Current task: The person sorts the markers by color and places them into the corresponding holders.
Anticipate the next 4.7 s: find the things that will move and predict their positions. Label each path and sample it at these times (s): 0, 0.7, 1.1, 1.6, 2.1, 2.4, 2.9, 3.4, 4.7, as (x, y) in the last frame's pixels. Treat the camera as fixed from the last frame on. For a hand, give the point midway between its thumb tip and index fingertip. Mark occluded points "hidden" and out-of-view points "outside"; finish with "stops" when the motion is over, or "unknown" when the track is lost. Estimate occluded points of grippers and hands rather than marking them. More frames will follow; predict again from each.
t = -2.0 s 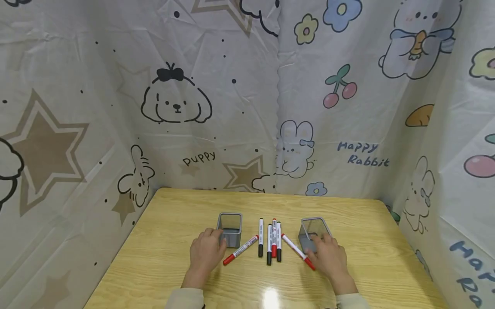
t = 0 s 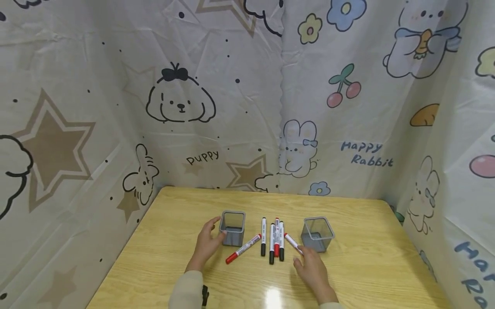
white marker with red cap: (296, 246) (296, 246) (290, 239) (291, 243) (295, 258) (295, 257) (296, 259) (296, 256) (288, 231)
right hand: (289, 248) (285, 243) (285, 242) (287, 246) (287, 249) (287, 249) (286, 247) (287, 242) (281, 228)

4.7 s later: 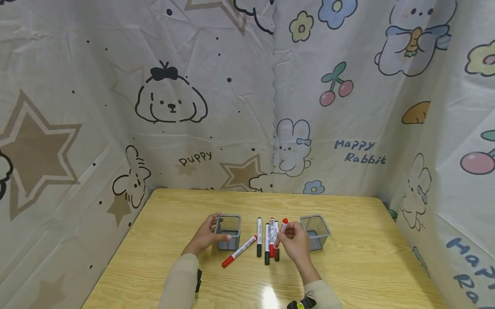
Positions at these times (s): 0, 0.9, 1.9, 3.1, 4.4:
white marker with red cap: (281, 233) (268, 228) (255, 224) (245, 228) (235, 233)
right hand: (275, 228) (266, 223) (254, 221) (244, 225) (233, 229)

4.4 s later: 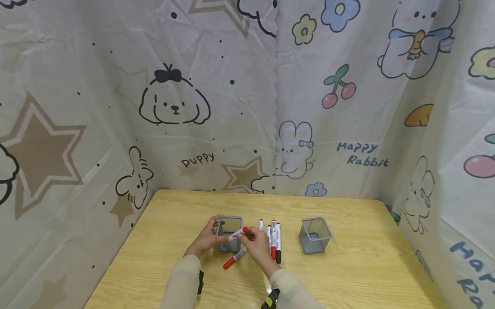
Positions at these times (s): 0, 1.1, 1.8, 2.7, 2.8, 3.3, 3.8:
white marker with red cap: (240, 254) (240, 254) (240, 254) (240, 255) (239, 257) (243, 262) (251, 263)
right hand: (235, 230) (241, 239) (242, 240) (241, 247) (241, 246) (242, 246) (245, 245)

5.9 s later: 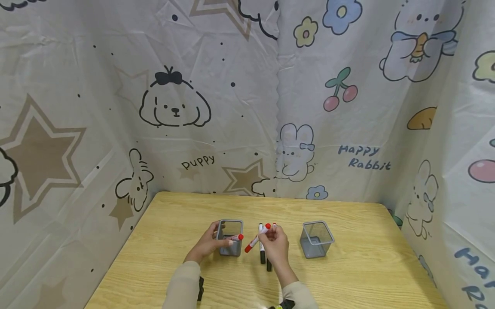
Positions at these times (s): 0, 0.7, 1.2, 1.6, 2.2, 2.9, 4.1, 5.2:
white marker with red cap: (258, 238) (255, 229) (254, 227) (251, 228) (244, 230) (239, 233) stops
right hand: (257, 230) (256, 224) (255, 223) (251, 225) (244, 226) (240, 230) (238, 232) (253, 245)

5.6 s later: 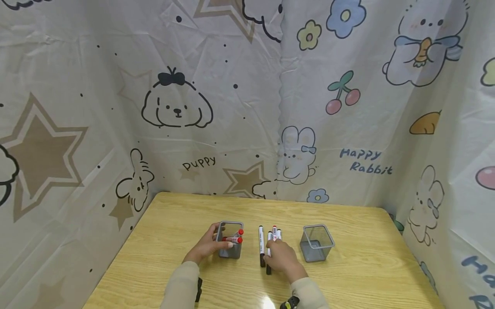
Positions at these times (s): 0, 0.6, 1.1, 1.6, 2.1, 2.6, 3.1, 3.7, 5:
white marker with red cap: (275, 233) (275, 233) (275, 233) (274, 236) (273, 238) (274, 239) (273, 239) (269, 241) (262, 229)
right hand: (260, 248) (264, 249) (264, 247) (264, 246) (265, 243) (265, 243) (264, 241) (262, 241) (257, 230)

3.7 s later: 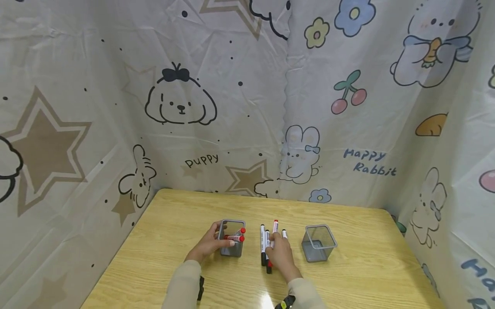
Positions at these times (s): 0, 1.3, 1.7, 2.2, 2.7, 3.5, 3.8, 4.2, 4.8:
white marker with red cap: (273, 241) (266, 230) (265, 230) (262, 229) (258, 228) (254, 230) (250, 230) (249, 230) (244, 232)
right hand: (264, 240) (259, 229) (258, 227) (256, 225) (251, 225) (249, 226) (246, 227) (246, 226) (242, 226)

